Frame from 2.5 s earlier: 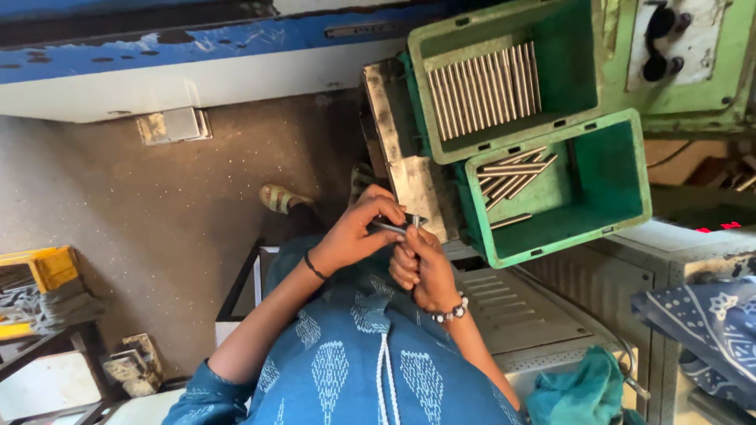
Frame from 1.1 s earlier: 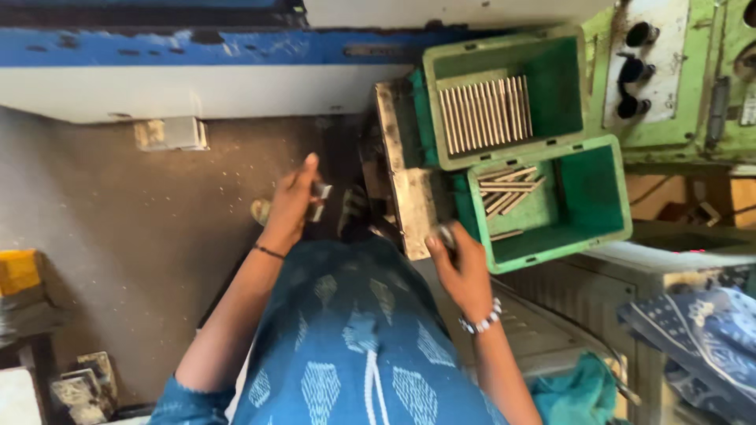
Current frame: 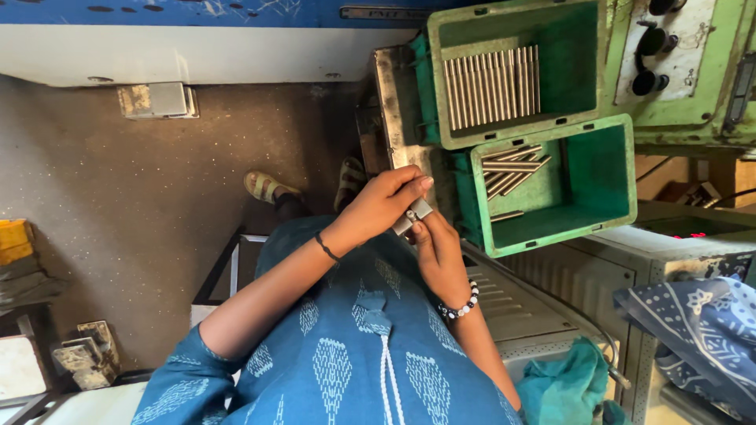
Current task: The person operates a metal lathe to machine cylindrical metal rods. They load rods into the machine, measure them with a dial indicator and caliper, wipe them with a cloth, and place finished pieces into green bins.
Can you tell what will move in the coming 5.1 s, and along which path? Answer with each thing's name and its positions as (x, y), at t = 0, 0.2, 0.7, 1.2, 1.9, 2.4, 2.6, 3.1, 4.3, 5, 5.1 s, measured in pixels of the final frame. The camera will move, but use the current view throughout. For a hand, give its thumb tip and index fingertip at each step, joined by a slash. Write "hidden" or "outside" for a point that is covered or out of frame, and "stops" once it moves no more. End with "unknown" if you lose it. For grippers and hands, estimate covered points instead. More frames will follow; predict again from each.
steel rod: (411, 216) (412, 215) (426, 208) (278, 179) outside outside outside outside outside outside outside
small steel snap gauge: (412, 216) (411, 214) (416, 179) hidden hidden hidden hidden hidden hidden hidden hidden
left hand: (429, 181)/(419, 198) (425, 178)/(417, 196) (422, 185)/(422, 171) (261, 168)/(282, 167) outside outside outside unknown
right hand: (415, 223)/(410, 215) (420, 223)/(413, 227) (422, 215)/(420, 211) (271, 193)/(269, 144) outside outside outside outside outside outside outside

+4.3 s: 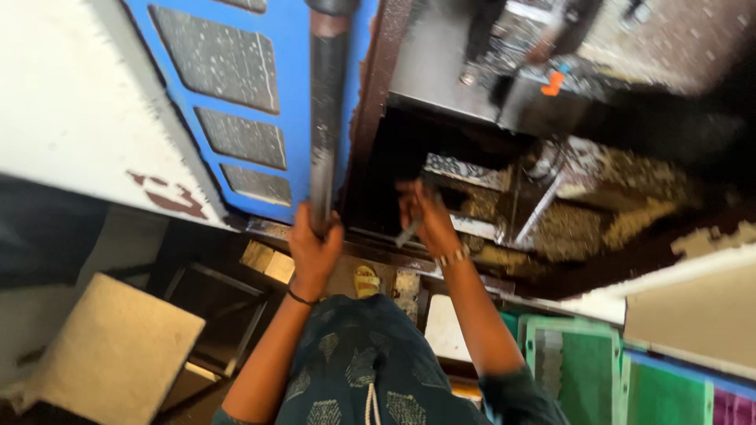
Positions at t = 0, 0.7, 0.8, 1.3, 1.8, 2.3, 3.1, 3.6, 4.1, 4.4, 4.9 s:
steel rod: (409, 231) (359, 147) (370, 147) (375, 115) (370, 117) (376, 119) (370, 115) (370, 115) hidden hidden hidden
blue sliding lathe door with windows: (242, 106) (229, 104) (226, 102) (219, 97) (211, 100) (202, 117) (219, 129) (224, 123) (247, 105) (247, 109) (271, 44)
machined steel rod: hidden (365, 113) (377, 115) (390, 130) (385, 131) (368, 144) (369, 150) (388, 165) (511, 296) outside (653, 424)
left hand: (335, 213)/(321, 215) (263, 196)/(252, 198) (264, 196)/(253, 194) (263, 198)/(253, 194) (262, 199)/(254, 195) (256, 197)/(249, 197) (263, 204)/(254, 201) (263, 197)/(252, 199) (273, 189)/(259, 180) (267, 182)/(250, 156) (353, 191)/(329, 159)
right hand: (421, 184)/(401, 187) (380, 111)/(367, 117) (393, 110)/(380, 114) (410, 104)/(389, 117) (391, 108)/(384, 118) (366, 99)/(359, 113) (368, 131)/(386, 116) (391, 141)/(388, 127) (502, 304)/(511, 279) outside/(721, 417) outside

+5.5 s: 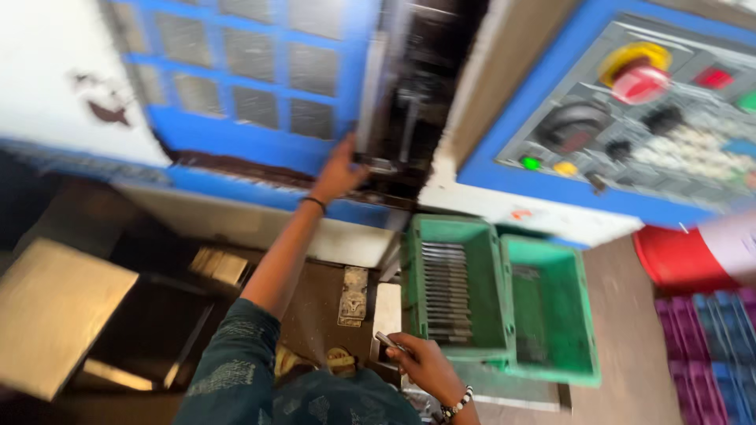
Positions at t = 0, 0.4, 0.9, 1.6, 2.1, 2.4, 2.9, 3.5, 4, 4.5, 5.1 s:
blue sliding lathe door with windows: (248, 77) (339, 88) (339, 88) (339, 88) (339, 88) hidden hidden hidden hidden hidden hidden
machined steel rod: (391, 344) (329, 322) outside outside outside outside outside outside outside outside outside
left hand: (368, 167)/(355, 132) (327, 336)/(330, 326) outside outside outside outside outside outside outside outside outside
right hand: (391, 353)/(389, 345) (335, 335)/(339, 330) outside outside outside outside outside outside outside outside outside

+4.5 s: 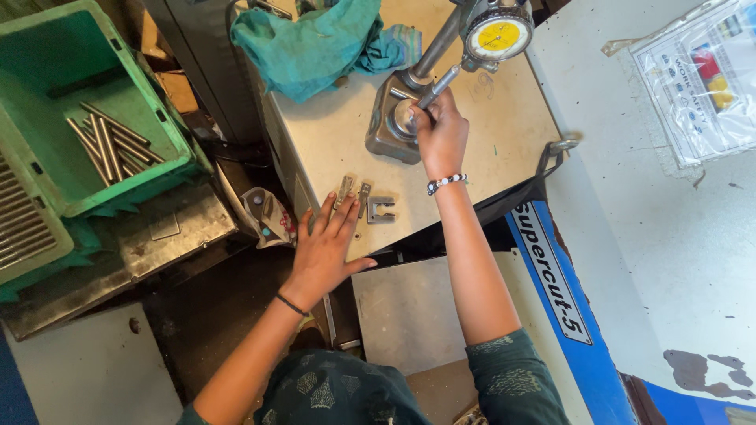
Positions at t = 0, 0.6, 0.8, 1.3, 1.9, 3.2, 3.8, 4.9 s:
machined steel rod: (436, 91) (470, 217) (510, 267) (516, 336) (517, 401) (494, 373) (508, 355) (499, 361)
dark U-shaped snap gauge: (352, 195) (342, 234) (329, 226) (488, 364) outside (344, 182) stops
light U-shaped snap gauge: (380, 210) (380, 210) (380, 210) (380, 210) (380, 210) (380, 210) (373, 246) (472, 370)
left hand: (372, 263)/(355, 203) (356, 258)/(346, 231) (324, 228)/(328, 220) (480, 380)/(500, 365) outside (383, 227)/(371, 189) (370, 252)/(372, 241) (471, 375)/(474, 353)
right hand: (414, 110)/(428, 89) (473, 246)/(443, 231) (526, 278)/(487, 303) (539, 347)/(494, 371) outside/(508, 416) (503, 371)/(478, 376) (509, 370)/(515, 349) (511, 369)/(512, 365)

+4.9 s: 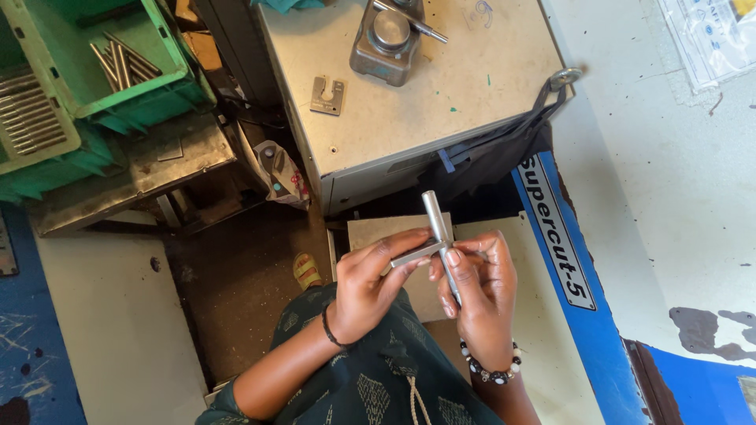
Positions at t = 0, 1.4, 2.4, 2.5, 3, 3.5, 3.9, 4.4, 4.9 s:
machined steel rod: (444, 246) (428, 256) (478, 288) (460, 296) (506, 395) outside outside outside outside
light U-shaped snap gauge: (417, 254) (424, 253) (362, 109) (362, 109) (362, 109) hidden hidden hidden hidden
left hand: (416, 260)/(417, 232) (411, 273)/(436, 265) (430, 194)/(441, 167) (467, 288)/(482, 272) (503, 406)/(507, 393) outside outside outside outside
right hand: (456, 252)/(459, 251) (451, 245)/(429, 280) (477, 300)/(471, 301) (462, 314)/(465, 307) (505, 401)/(508, 387) outside outside outside outside

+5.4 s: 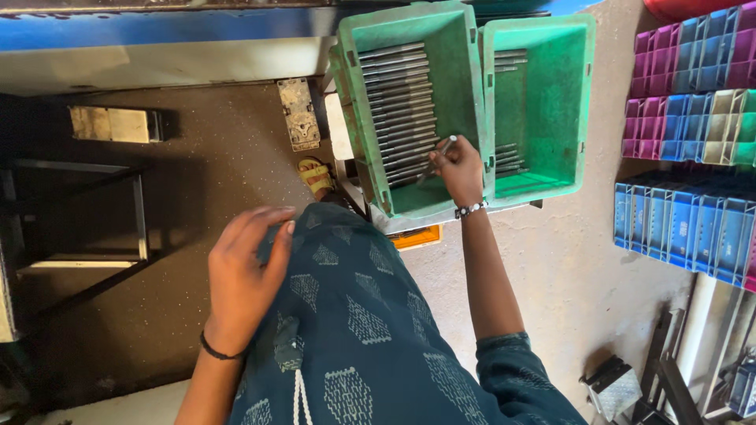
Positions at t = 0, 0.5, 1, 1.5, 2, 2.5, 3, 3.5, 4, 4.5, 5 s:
machined steel rod: (437, 159) (413, 160) hidden hidden hidden hidden hidden hidden hidden hidden hidden
left hand: (286, 226)/(287, 213) (297, 237)/(296, 221) (308, 239)/(307, 222) (306, 239)/(304, 221) (303, 240)/(300, 221) (308, 249)/(303, 230) (277, 267)/(269, 248) (264, 268)/(254, 250) (227, 316)/(217, 301) outside outside
right hand: (435, 154)/(442, 152) (430, 158)/(431, 155) (417, 149)/(411, 145) (401, 168)/(395, 157) (402, 159)/(399, 150) (383, 92)/(374, 81) (398, 117)/(377, 109) (405, 151)/(401, 150) (410, 159)/(404, 157) (310, 165)/(308, 161) (20, 397)/(9, 403)

